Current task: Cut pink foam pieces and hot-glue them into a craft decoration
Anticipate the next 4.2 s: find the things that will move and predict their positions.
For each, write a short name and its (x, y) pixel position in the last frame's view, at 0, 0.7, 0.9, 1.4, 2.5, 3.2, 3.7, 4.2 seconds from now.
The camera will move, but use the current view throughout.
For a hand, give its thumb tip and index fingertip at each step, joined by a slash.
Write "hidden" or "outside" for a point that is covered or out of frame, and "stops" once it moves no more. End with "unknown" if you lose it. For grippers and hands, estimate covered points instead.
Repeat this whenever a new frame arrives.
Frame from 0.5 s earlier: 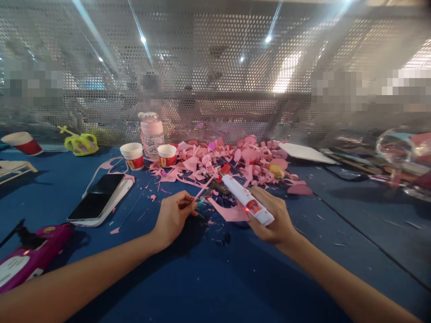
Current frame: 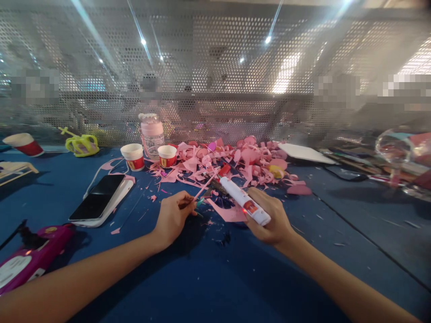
white hot glue gun: (245, 201) (237, 191) (243, 185) (235, 200) (244, 202) stops
thin pink foam strip: (203, 188) (199, 187) (196, 184) (196, 188) (199, 186) (204, 189) stops
small teal stick: (199, 204) (200, 201) (199, 199) (203, 204) stops
left hand: (198, 202)/(195, 205) (198, 200)/(199, 197) (200, 199)/(198, 197) (202, 202)/(201, 199) (205, 206)/(203, 203) (209, 208)/(210, 204) stops
right hand: (247, 210)/(250, 210) (257, 198)/(249, 191) (258, 196)/(251, 188) (250, 205)/(247, 195) (237, 176)/(252, 184) (210, 166)/(221, 176) (222, 155)/(230, 172) (219, 159)/(229, 165)

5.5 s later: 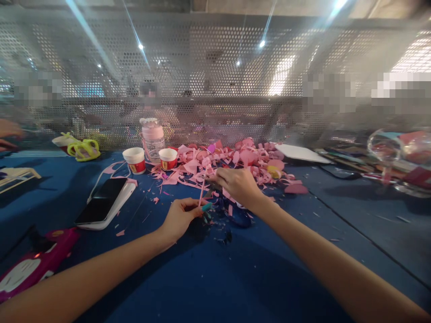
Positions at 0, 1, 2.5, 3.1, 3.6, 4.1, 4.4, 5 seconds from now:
right hand: (213, 173)/(221, 180) (206, 187)/(214, 191) (205, 193)/(212, 199) (205, 187)/(214, 193) (205, 193)/(212, 194) (205, 193)/(211, 195) (205, 195)/(211, 197) (208, 185)/(214, 191)

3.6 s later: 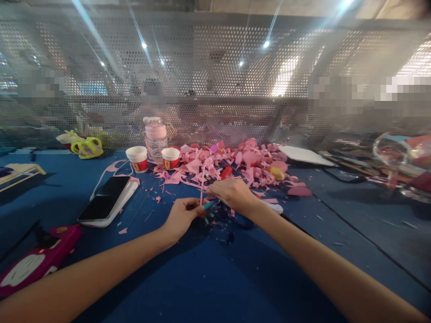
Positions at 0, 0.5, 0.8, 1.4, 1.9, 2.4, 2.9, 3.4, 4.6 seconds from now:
thin pink foam strip: (202, 188) (202, 188) (202, 188) (203, 191) (204, 190) (205, 189) (207, 190) (205, 190) (210, 192)
right hand: (208, 193)/(214, 195) (208, 194)/(214, 196) (208, 195)/(214, 198) (211, 185)/(217, 191) (209, 189)/(215, 192) (207, 199)/(214, 203) (217, 175)/(224, 182) (210, 188)/(218, 193) (210, 176)/(212, 180)

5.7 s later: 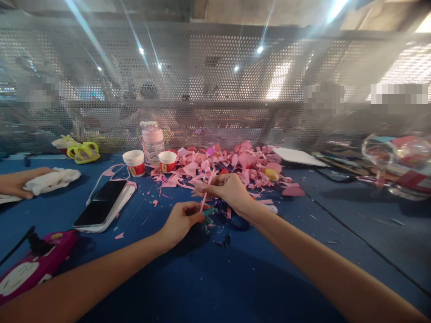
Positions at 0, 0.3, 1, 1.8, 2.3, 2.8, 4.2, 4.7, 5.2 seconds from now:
thin pink foam strip: (206, 192) (206, 190) (206, 191) (204, 191) (204, 191) (203, 177) hidden (193, 173) (205, 190)
small teal stick: (208, 212) (208, 212) (207, 213) (206, 211) (208, 209) (205, 193) hidden (196, 183) (208, 206)
left hand: (210, 213)/(210, 209) (210, 212)/(208, 212) (209, 213)/(207, 213) (209, 213)/(207, 211) (210, 211)/(208, 211) (205, 195)/(204, 193) (202, 193)/(204, 192) (193, 186)/(198, 189) (207, 208)/(207, 207)
right hand: (200, 187)/(202, 188) (198, 190)/(204, 190) (195, 196)/(202, 197) (196, 201)/(198, 198) (196, 197)/(200, 197) (195, 184)/(196, 182) (160, 203)/(152, 183) (93, 272)/(77, 237) (207, 193)/(203, 186)

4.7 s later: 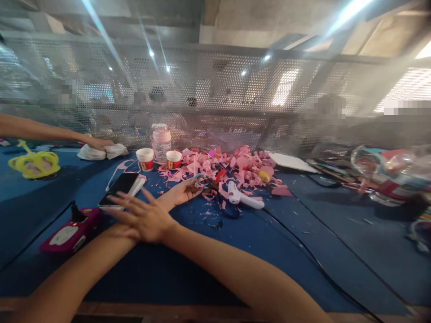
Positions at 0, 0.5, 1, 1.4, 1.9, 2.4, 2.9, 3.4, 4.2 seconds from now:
thin pink foam strip: (196, 170) (206, 184) (214, 191) (213, 193) (211, 192) (211, 191) (209, 193) (212, 188) (210, 193)
small teal stick: (198, 178) (207, 197) (212, 204) (211, 203) hidden hidden hidden hidden hidden
left hand: (195, 180)/(200, 183) (206, 198)/(206, 197) (210, 204)/(211, 207) (206, 203)/(208, 204) (202, 199)/(205, 198) (200, 199)/(199, 202) (204, 200)/(206, 195) (202, 198)/(205, 198) (202, 199)/(207, 199)
right hand: (121, 234)/(111, 208) (207, 184)/(204, 180) (209, 190)/(211, 192) (209, 189)/(211, 191) (210, 188)/(215, 191) (211, 187)/(211, 190) (211, 187)/(214, 190) (208, 188)/(205, 184) (209, 190)/(216, 194)

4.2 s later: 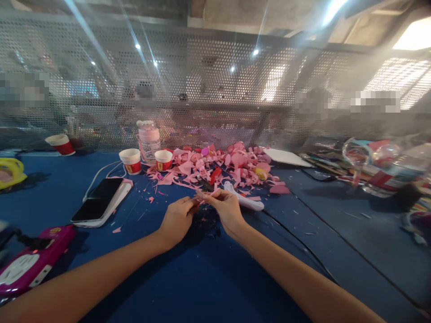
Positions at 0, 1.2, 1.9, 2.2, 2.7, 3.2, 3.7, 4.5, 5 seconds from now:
thin pink foam strip: (204, 198) (206, 197) (209, 191) (210, 189) (200, 202) (203, 198) (204, 195) stops
small teal stick: hidden (208, 208) (204, 204) (194, 194) (181, 181) (208, 210) (204, 205) (200, 199) (198, 200)
left hand: (195, 205)/(201, 205) (204, 207)/(203, 203) (200, 205)/(198, 210) (200, 206)/(195, 212) (181, 186)/(180, 197) (201, 208)/(197, 205) (196, 202)/(194, 205) (194, 200)/(192, 204) (194, 200)/(194, 201)
right hand: (203, 196)/(211, 199) (207, 188)/(205, 189) (204, 193)/(205, 194) (202, 194)/(203, 193) (210, 186)/(207, 188) (210, 187)/(211, 192) (209, 188)/(212, 192) (214, 184)/(214, 187) (213, 186)/(213, 189)

